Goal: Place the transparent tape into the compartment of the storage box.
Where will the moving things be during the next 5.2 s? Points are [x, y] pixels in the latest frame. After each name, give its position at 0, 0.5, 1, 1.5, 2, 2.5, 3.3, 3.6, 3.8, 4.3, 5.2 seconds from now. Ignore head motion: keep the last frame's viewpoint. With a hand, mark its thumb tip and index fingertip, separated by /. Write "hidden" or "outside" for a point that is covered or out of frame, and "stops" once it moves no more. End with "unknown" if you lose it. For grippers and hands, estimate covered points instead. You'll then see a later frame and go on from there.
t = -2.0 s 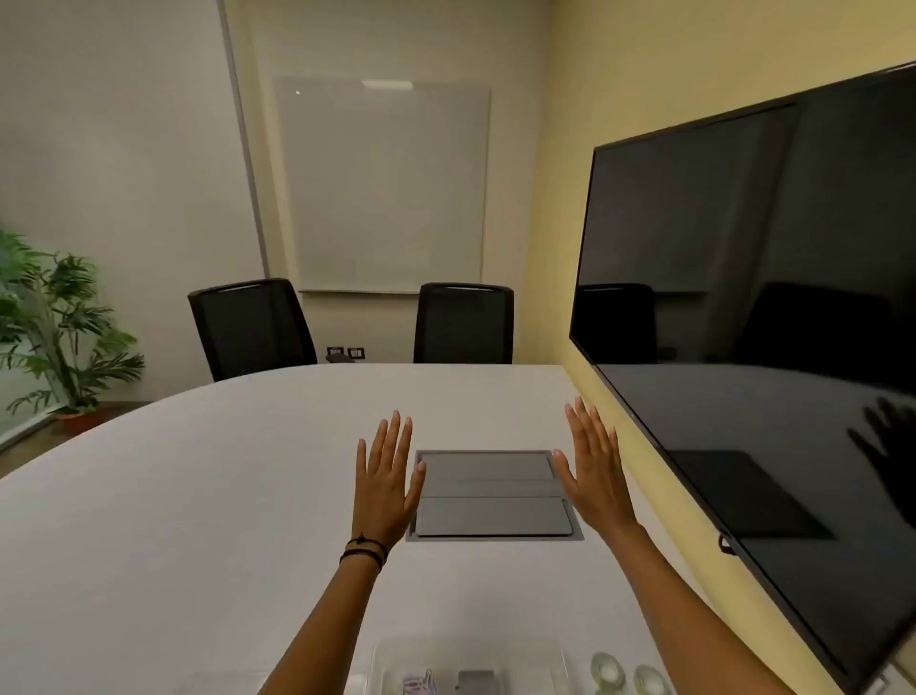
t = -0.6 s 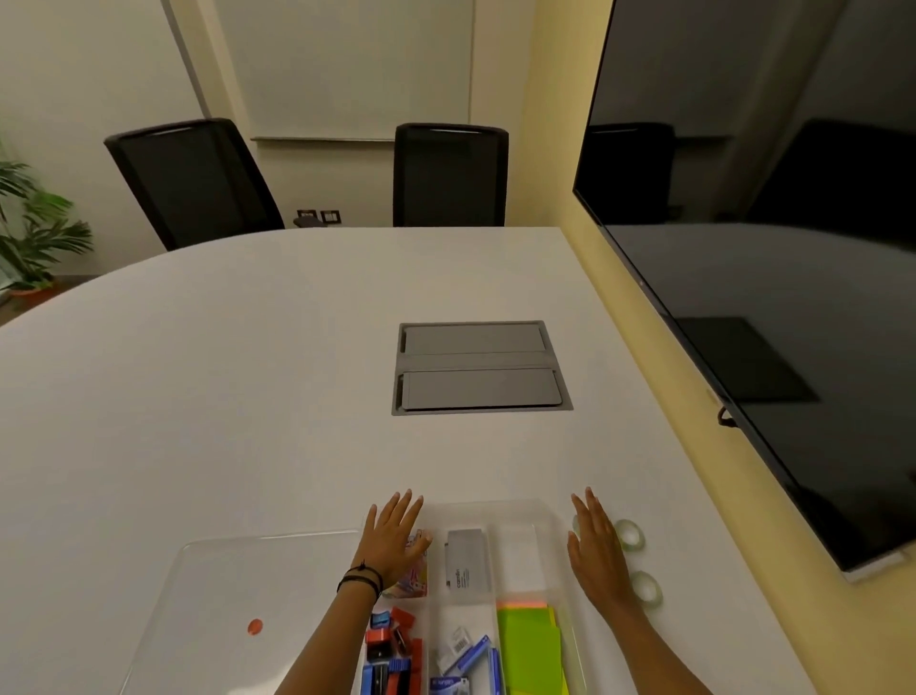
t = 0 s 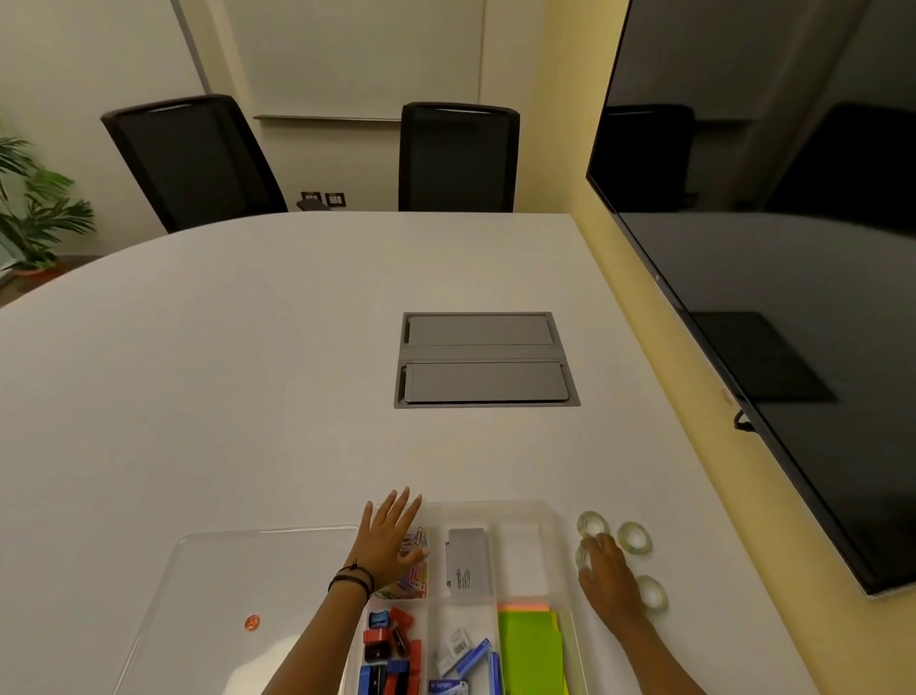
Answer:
transparent tape roll: [585, 557] [584, 573] [580, 512] [516, 540] [502, 542] stops
transparent tape roll: [593, 526] [593, 526] [593, 526] [593, 526] [593, 526] [589, 540] [600, 608] [578, 549] [538, 526] [513, 550] [522, 542]
left hand: [431, 545]/[415, 492] [432, 550]/[421, 495] [432, 550]/[415, 495] [433, 547]/[411, 498] [444, 572]/[401, 469] [442, 575]/[399, 467] [433, 547]/[408, 498] stops
right hand: [588, 566]/[584, 540] [588, 579]/[582, 553] [578, 502]/[592, 505] [505, 540]/[521, 522] [528, 512]/[518, 510] [590, 556]/[577, 539] [614, 617]/[593, 583] [577, 535]/[578, 539] [530, 533]/[535, 521] [521, 618]/[527, 570] [609, 577]/[614, 545]

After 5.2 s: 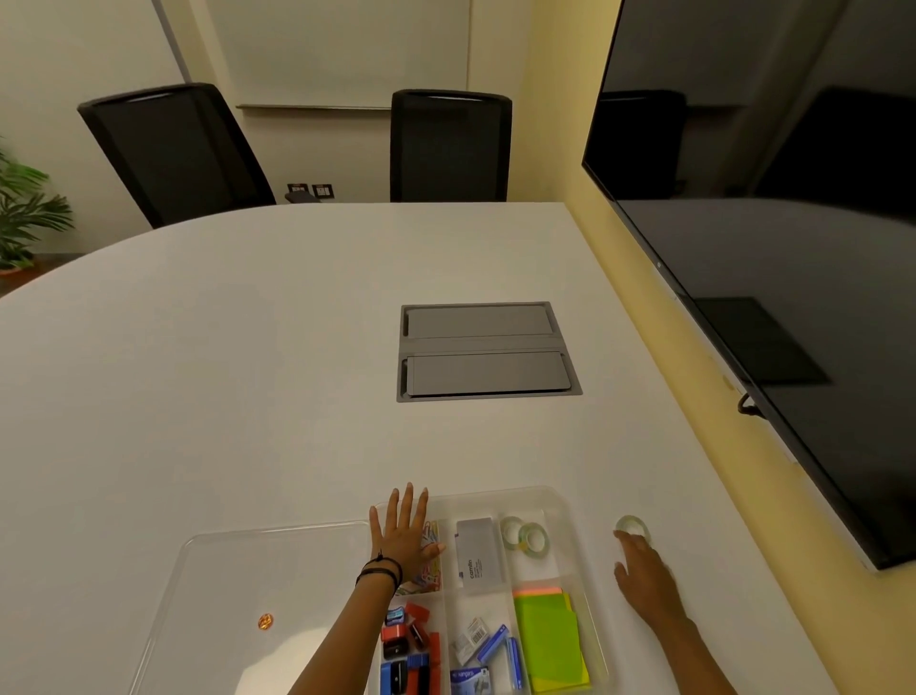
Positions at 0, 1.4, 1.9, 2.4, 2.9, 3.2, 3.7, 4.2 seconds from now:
transparent tape roll: [631, 530] [530, 539] [520, 561] stops
transparent tape roll: [658, 577] [658, 577] [658, 577] [658, 577] [651, 577] [650, 578] [612, 544] [542, 550]
left hand: [445, 540]/[422, 491] [444, 540]/[421, 491] [453, 558]/[416, 466] [445, 539]/[421, 492] [451, 538]/[423, 488] [446, 537]/[421, 491] [446, 532]/[421, 483] [425, 525]/[415, 480]
right hand: [619, 562]/[622, 530] [526, 520]/[525, 523] [512, 557]/[520, 540] [536, 545]/[530, 532] [653, 562]/[647, 549] [652, 604]/[645, 570] [602, 548]/[610, 537] [531, 562]/[528, 532]

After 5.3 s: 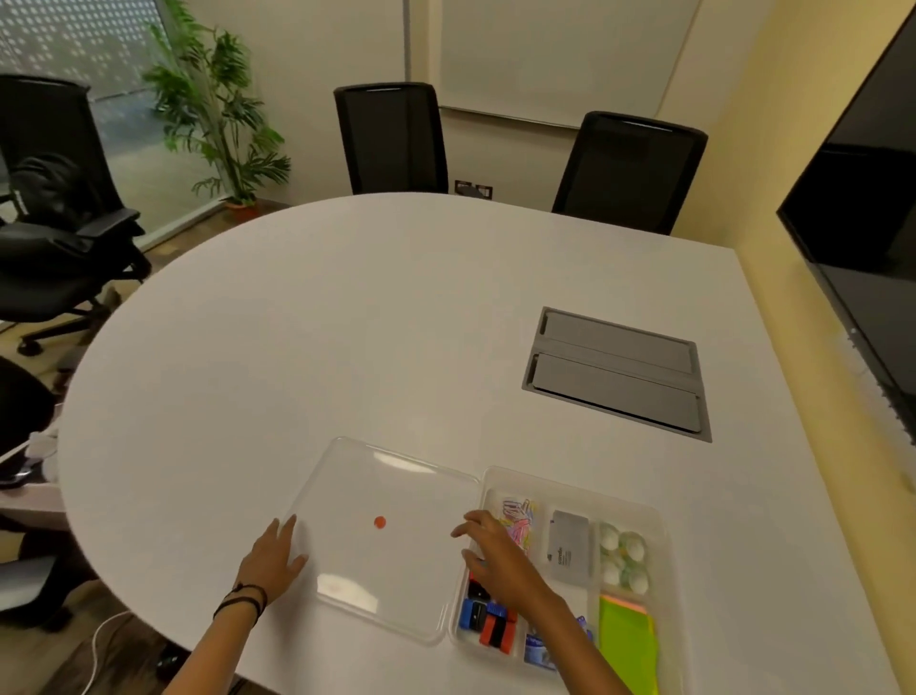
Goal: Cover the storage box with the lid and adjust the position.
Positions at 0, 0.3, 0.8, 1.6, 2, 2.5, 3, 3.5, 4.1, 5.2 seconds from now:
transparent tape roll: [633, 546] [633, 546] [629, 545] [624, 543] [619, 537] [618, 526] stops
transparent tape roll: [635, 579] [635, 579] hidden hidden hidden hidden hidden hidden [628, 558] [616, 559]
left hand: [307, 551]/[290, 512] [315, 565]/[289, 528] [441, 527]/[432, 503] [486, 513]/[475, 489] [486, 507]/[478, 485] [490, 505]/[478, 481] stops
right hand: [464, 545]/[453, 530] [474, 563]/[458, 550] [617, 570]/[610, 546] [631, 558]/[631, 528] [613, 545]/[612, 514] [610, 534]/[622, 510] [612, 536]/[606, 512] [602, 527]/[609, 506] [629, 559]/[636, 536] [632, 559]/[628, 553]

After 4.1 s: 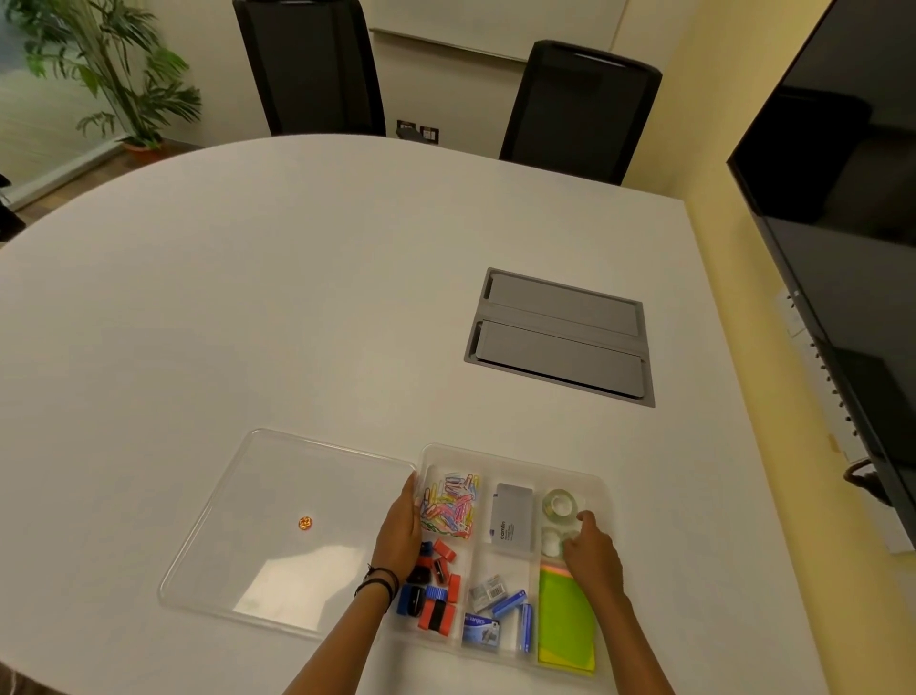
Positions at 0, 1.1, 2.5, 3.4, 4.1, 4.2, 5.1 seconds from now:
left hand: [426, 499]/[415, 472] [427, 494]/[418, 472] [423, 497]/[412, 468] [174, 571]/[170, 545] [189, 551]/[182, 544] [192, 549]/[182, 545] [205, 540]/[197, 565]
right hand: [571, 541]/[579, 515] [574, 540]/[571, 533] [552, 521]/[547, 501] [341, 615]/[331, 584] [366, 638]/[339, 593] [364, 639]/[339, 592] [371, 630]/[350, 594]

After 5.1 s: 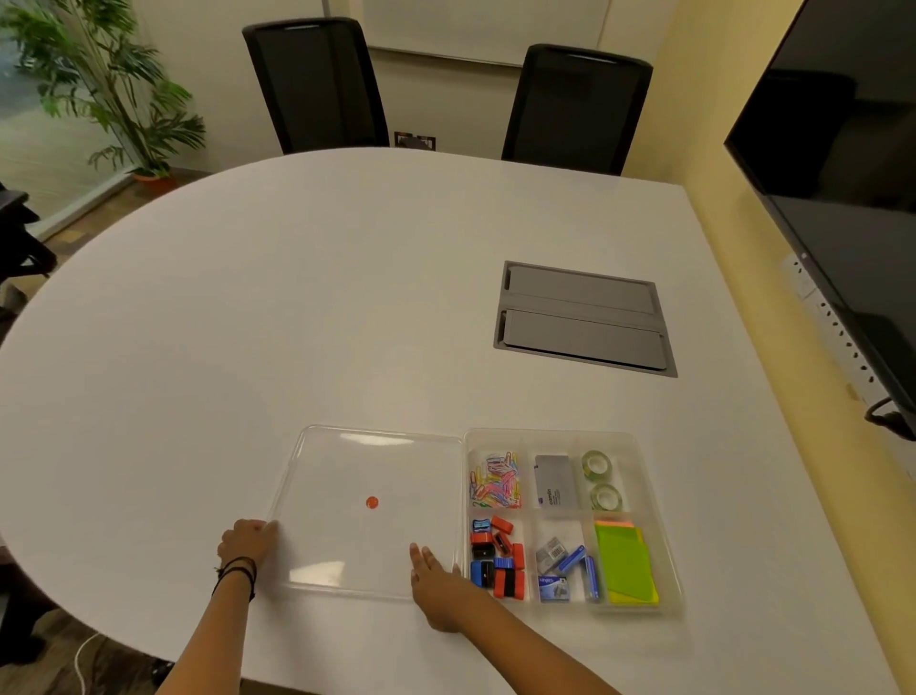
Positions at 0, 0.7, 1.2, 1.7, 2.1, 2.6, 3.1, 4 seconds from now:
clear plastic lid with red sticker: [371, 507] [329, 446] [352, 368] [517, 414] [567, 484] [572, 507] [563, 513] [559, 511]
left hand: [280, 521]/[277, 543] [197, 444]/[211, 441] [194, 405]/[215, 397] [392, 439]/[403, 430] [471, 512]/[464, 516] [489, 540]/[471, 530] [477, 554]/[463, 528] [473, 527]/[462, 528]
right hand: [443, 589]/[418, 560] [430, 551]/[410, 534] [537, 482]/[516, 469] [666, 449]/[651, 426] [663, 496]/[667, 476] [670, 528]/[669, 510] [661, 531]/[662, 518] [655, 535]/[652, 532]

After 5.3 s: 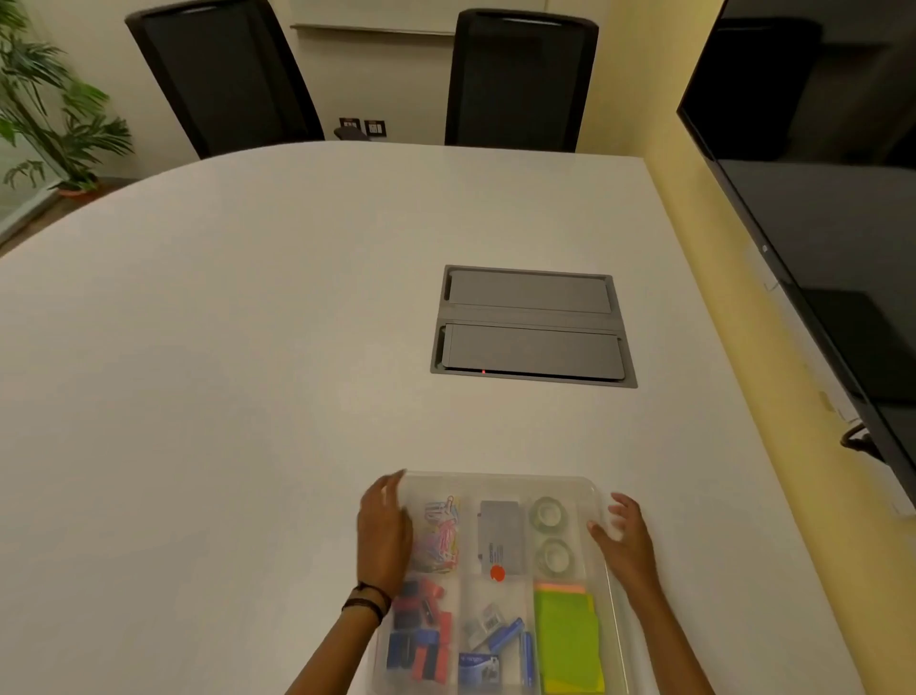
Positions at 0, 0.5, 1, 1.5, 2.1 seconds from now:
left hand: [405, 508]/[402, 479] [492, 536]/[485, 485] [492, 534]/[483, 484] [493, 529]/[484, 479] [509, 646]/[491, 576]
right hand: [594, 528]/[609, 502] [577, 529]/[574, 486] [576, 528]/[575, 487] [557, 623]/[564, 584] [561, 628]/[570, 581]

